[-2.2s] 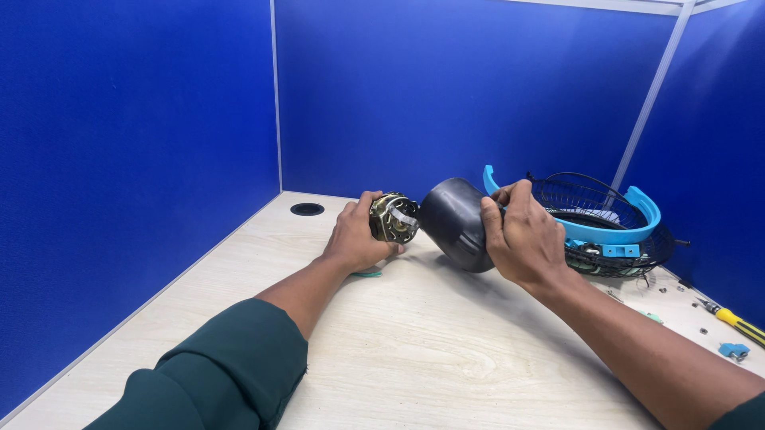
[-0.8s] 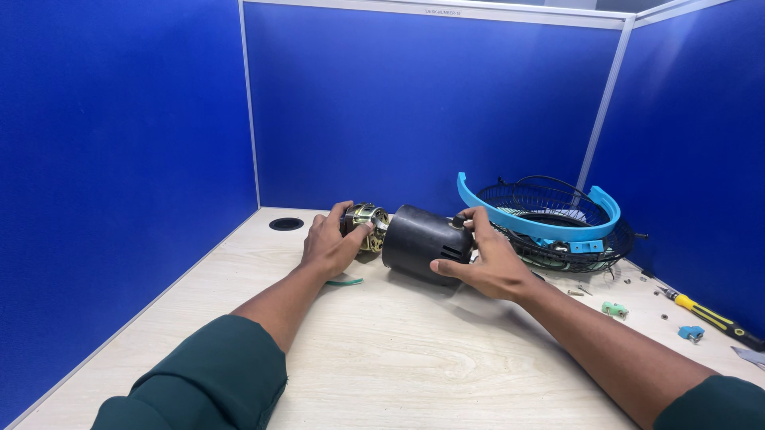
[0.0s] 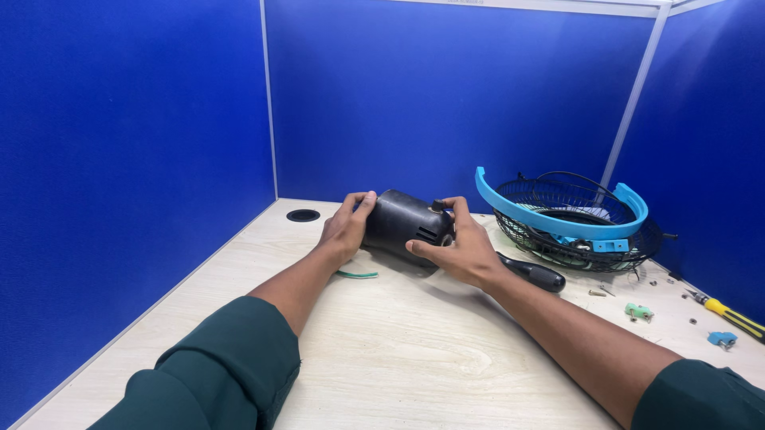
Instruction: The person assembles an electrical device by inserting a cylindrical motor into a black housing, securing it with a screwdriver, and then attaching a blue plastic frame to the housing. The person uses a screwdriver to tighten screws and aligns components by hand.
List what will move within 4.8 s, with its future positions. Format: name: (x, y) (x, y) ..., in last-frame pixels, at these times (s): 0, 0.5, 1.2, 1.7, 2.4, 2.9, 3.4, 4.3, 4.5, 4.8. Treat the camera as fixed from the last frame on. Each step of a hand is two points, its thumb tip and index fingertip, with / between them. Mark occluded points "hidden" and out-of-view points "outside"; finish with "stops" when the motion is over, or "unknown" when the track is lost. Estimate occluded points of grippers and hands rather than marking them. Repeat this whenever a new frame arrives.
black motor housing: (406, 229) (403, 227) (399, 226) (394, 230) (393, 232) (393, 233) (397, 230) (410, 229) (418, 234) (437, 243)
cylindrical metal motor with wires: hidden hidden hidden hidden hidden hidden hidden (383, 205) (408, 207) (436, 215)
left hand: (372, 194)/(368, 201) (366, 193)/(365, 200) (371, 197)/(366, 198) (353, 189)/(372, 202) (355, 219)/(366, 210) (351, 214)/(355, 200) (343, 212)/(343, 201) (376, 186)/(378, 178) (394, 183)/(395, 176) (427, 185)/(424, 179)
right hand: (410, 248)/(441, 206) (400, 253)/(430, 206) (397, 264)/(423, 205) (398, 274)/(417, 209) (396, 279)/(412, 211) (399, 279)/(414, 212) (399, 275)/(420, 209) (407, 269)/(439, 209) (422, 258)/(444, 207) (442, 261)/(453, 194)

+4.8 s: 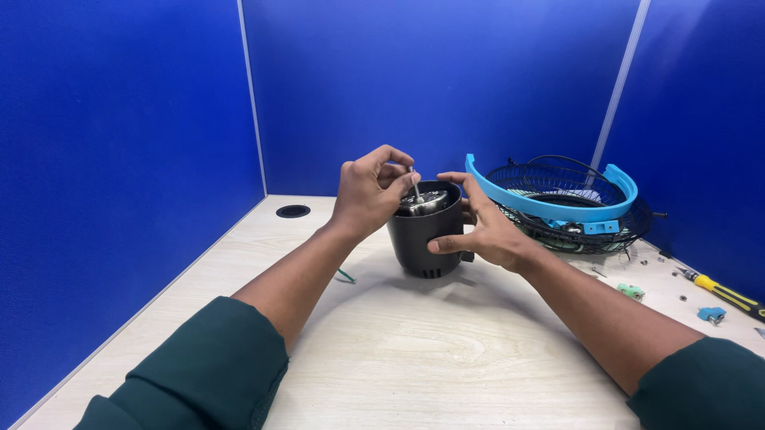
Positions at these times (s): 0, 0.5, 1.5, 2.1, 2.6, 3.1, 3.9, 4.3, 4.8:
black motor housing: (427, 233) (433, 233) (438, 237) stops
cylindrical metal motor with wires: (424, 204) (434, 205) (448, 205) (454, 205) (446, 204) (444, 205) (439, 206) (439, 201) (439, 197)
left hand: (414, 174)/(410, 168) (362, 218)/(368, 215) (447, 196)/(461, 194) (454, 222)/(461, 192) (444, 207)/(442, 213) (448, 214)/(443, 214) (456, 218)/(434, 216) (455, 222)/(438, 220) (448, 212)/(432, 204)
right hand: (433, 251)/(442, 181) (443, 248)/(457, 182) (444, 248)/(457, 187) (445, 248)/(455, 187) (443, 248)/(457, 186) (444, 250)/(456, 187) (431, 184)/(427, 179) (437, 178)/(434, 172) (435, 178)/(435, 175)

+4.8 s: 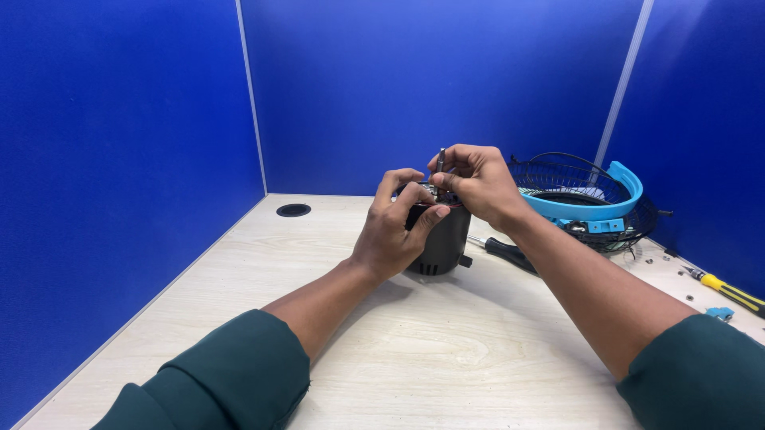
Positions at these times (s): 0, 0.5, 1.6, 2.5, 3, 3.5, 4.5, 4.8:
black motor housing: (439, 235) (438, 236) (434, 232) (430, 227) (406, 214) stops
left hand: (448, 211)/(432, 203) (452, 219)/(436, 207) (409, 275)/(434, 200) (416, 210)/(397, 189) (384, 190)/(389, 206) (385, 199)/(382, 206) (385, 195)/(388, 212) (384, 196)/(387, 213)
right hand: (434, 177)/(435, 174) (434, 170)/(428, 161) (448, 231)/(448, 186) (476, 175)/(433, 236) (431, 210)/(427, 199) (428, 211)/(424, 195) (431, 210)/(421, 204) (430, 210)/(422, 203)

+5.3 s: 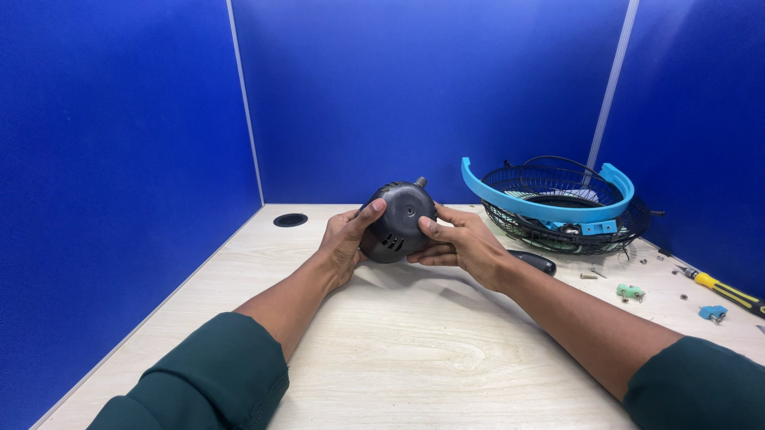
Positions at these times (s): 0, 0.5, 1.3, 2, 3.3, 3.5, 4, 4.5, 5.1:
small metal screw: (684, 296) (684, 296) (684, 296) (684, 296) (684, 296) (684, 296) (684, 296) (636, 261) (588, 226)
right hand: (423, 216)/(416, 206) (424, 217)/(419, 207) (423, 216)/(417, 209) (421, 215)/(416, 216) (678, 269)/(672, 262) (655, 274)/(648, 263) (676, 278)/(669, 265) (679, 285)/(665, 269) (603, 224)/(603, 213)

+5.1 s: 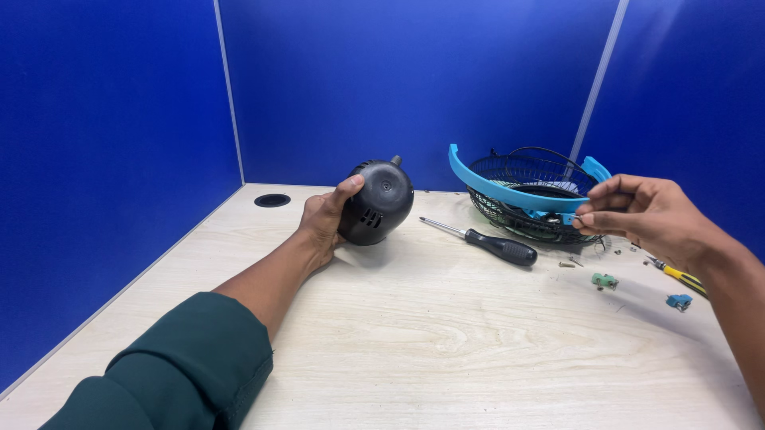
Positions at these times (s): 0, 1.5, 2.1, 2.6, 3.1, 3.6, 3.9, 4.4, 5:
black motor housing: (377, 203) (376, 203) (376, 203) (363, 198) (338, 191) stops
black-handled screwdriver: (482, 241) (482, 241) (482, 241) (482, 241) (495, 226) (481, 202) (489, 181) (526, 169) (532, 154)
small metal screw: (576, 216) (393, 190) (391, 188) (377, 179) (357, 170) stops
left hand: (359, 183)/(358, 198) (365, 186)/(365, 194) (365, 185)/(366, 194) (351, 179)/(350, 194) (335, 172)/(325, 184) stops
right hand: (590, 216)/(590, 205) (401, 187)/(428, 160) (407, 185)/(429, 161) (482, 242)/(481, 217) (497, 247)/(492, 239) (477, 221)/(476, 224) (485, 210)/(485, 206) (492, 210)/(494, 203) (478, 210)/(483, 197)

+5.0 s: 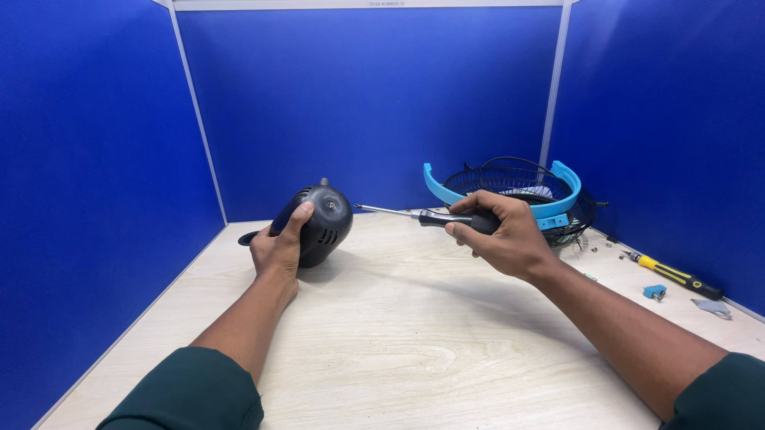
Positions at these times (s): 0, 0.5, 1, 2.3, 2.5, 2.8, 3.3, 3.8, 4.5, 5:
black motor housing: (314, 226) (314, 227) (316, 227) (316, 226) (316, 226) (318, 228) (319, 226) (339, 234) stops
black-handled screwdriver: (436, 219) (447, 209) (461, 208) (384, 231) (382, 233) (384, 233) (385, 230) (431, 235) (436, 252) (439, 254)
small metal screw: (331, 205) (332, 207) (332, 206) (338, 206) (338, 208) (341, 209) (351, 215) (381, 241) stops
left hand: (309, 209)/(299, 222) (310, 210)/(302, 222) (311, 210)/(303, 222) (314, 211)/(302, 221) (315, 210)/(302, 219) (316, 212)/(300, 220) (332, 215)/(304, 217) (368, 242)/(304, 214) stops
right hand: (449, 229)/(453, 216) (456, 216)/(460, 206) (455, 226)/(464, 208) (433, 231)/(439, 213) (432, 233)/(437, 215) (433, 233)/(438, 214) (441, 220)/(444, 203) (477, 208)/(483, 215) (482, 229)/(481, 244) (481, 240)/(479, 256)

